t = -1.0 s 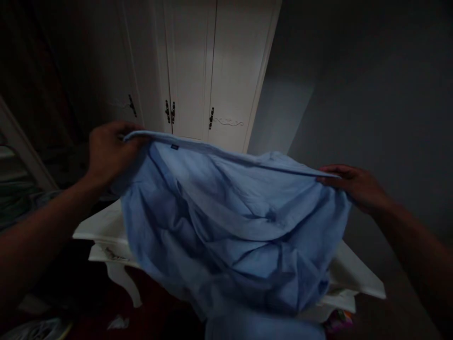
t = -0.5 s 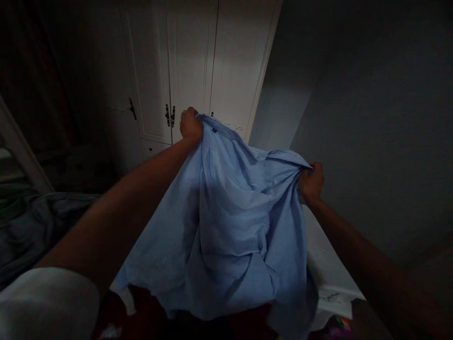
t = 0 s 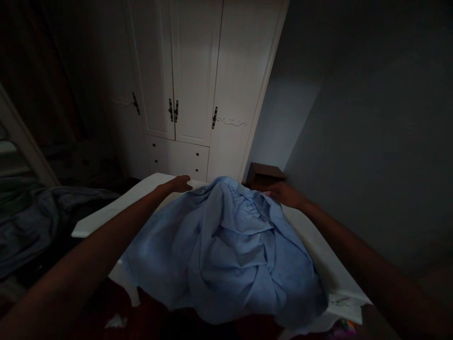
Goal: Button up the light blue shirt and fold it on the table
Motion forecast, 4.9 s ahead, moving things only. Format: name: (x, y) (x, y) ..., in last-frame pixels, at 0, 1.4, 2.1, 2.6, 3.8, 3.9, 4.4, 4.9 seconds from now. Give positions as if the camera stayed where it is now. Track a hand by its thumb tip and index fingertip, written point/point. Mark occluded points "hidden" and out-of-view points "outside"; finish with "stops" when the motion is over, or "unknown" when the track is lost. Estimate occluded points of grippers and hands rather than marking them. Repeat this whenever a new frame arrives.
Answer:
light blue button-up shirt: (230, 246) (229, 249) (255, 264) (264, 255) (260, 258) (261, 259) (245, 246) (229, 244)
left hand: (193, 188)/(193, 181) (175, 225)/(175, 218) (212, 214)/(212, 207) (228, 201)/(218, 190) (249, 232)/(238, 221) (244, 223)/(238, 218) (193, 150)/(193, 151) (168, 162)/(155, 165)
right hand: (264, 195)/(265, 198) (243, 184)/(240, 181) (237, 204)/(238, 203) (261, 182)/(255, 184) (261, 205)/(256, 205) (260, 206)/(258, 206) (266, 202)/(267, 205) (273, 207)/(271, 200)

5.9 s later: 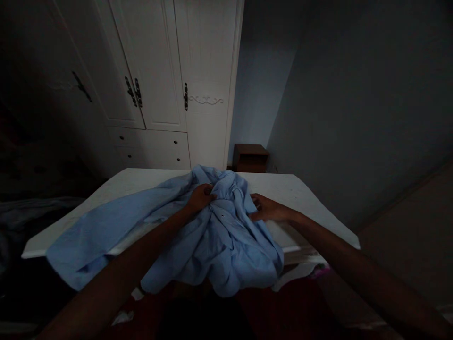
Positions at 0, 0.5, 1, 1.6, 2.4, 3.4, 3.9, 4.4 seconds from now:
light blue button-up shirt: (212, 231) (207, 226) (209, 227) (208, 229) (208, 229) (206, 227) stops
left hand: (216, 196)/(214, 191) (211, 186)/(205, 184) (206, 180)/(209, 186) (169, 253)/(162, 248) (159, 200)/(149, 188) (159, 166)/(160, 161) (186, 182)/(181, 179) (187, 162)/(187, 162)
right hand: (248, 221)/(242, 200) (299, 165)/(299, 168) (260, 219)/(253, 209) (246, 214)/(252, 220) (239, 183)/(237, 170) (234, 164)/(229, 163) (209, 176)/(202, 177) (205, 160)/(206, 154)

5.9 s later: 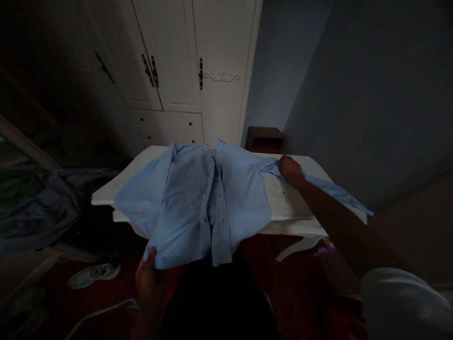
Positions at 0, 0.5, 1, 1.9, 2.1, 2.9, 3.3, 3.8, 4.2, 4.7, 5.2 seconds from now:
light blue button-up shirt: (212, 200) (213, 196) (210, 194) (209, 191) (209, 192) (210, 193) (211, 192) (214, 193) (214, 196) (213, 201) (210, 197)
left hand: (158, 246)/(158, 243) (182, 252)/(184, 249) (176, 264)/(175, 262) (203, 222)/(201, 217) (204, 222)/(203, 217) (209, 226)/(212, 221) (207, 226)/(208, 225) (176, 224)/(159, 223) (169, 227)/(167, 227) (155, 224)/(155, 232) (174, 239)/(163, 232)
right hand: (283, 163)/(282, 162) (240, 175)/(227, 170) (213, 180)/(210, 179) (215, 217)/(216, 206) (215, 218)/(217, 210) (217, 230)/(209, 220) (212, 232)/(205, 229) (258, 227)/(264, 226) (252, 237)/(252, 234) (273, 248)/(274, 244) (262, 228)/(259, 216)

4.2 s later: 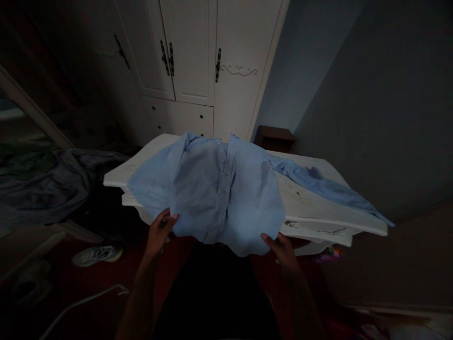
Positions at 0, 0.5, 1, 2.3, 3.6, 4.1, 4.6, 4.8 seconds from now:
left hand: (178, 215)/(175, 216) (165, 211)/(163, 219) (183, 228)/(172, 219) (210, 220)/(212, 211) (220, 218)/(222, 214) (228, 226)/(222, 217) (225, 219)/(226, 213) (222, 218)/(225, 213)
right hand: (263, 234)/(261, 232) (285, 249)/(284, 245) (279, 226)/(276, 213) (230, 217)/(229, 219) (230, 216)/(220, 216) (228, 215)/(219, 216) (227, 212)/(224, 214) (226, 212)/(224, 215)

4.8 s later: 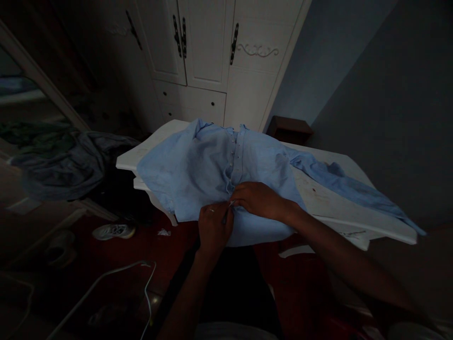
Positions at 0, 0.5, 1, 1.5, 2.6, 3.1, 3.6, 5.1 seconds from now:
light blue button-up shirt: (234, 174) (233, 174) (232, 173) (234, 172) (235, 176) (233, 179) (233, 195) (233, 171)
left hand: (231, 209)/(234, 204) (229, 206)/(232, 204) (233, 212)/(237, 206) (236, 215)/(238, 210) (188, 205)/(190, 211) (171, 205)/(174, 211) (155, 209)/(154, 213) (228, 191)/(230, 192)
right hand: (235, 203)/(232, 206) (235, 200)/(231, 204) (247, 202)/(244, 199) (239, 208)/(238, 214) (270, 227)/(270, 237) (284, 232)/(286, 225) (307, 244)/(300, 239) (234, 190)/(233, 191)

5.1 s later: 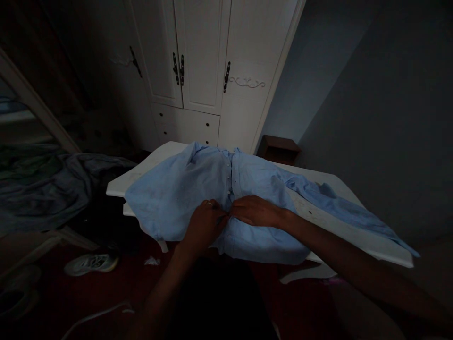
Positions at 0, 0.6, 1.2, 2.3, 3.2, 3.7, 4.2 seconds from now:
left hand: (227, 218)/(230, 218) (227, 213)/(235, 215) (230, 211)/(235, 213) (230, 214)/(233, 213) (230, 214)/(232, 214) (228, 214)/(229, 215) (222, 219)/(225, 231)

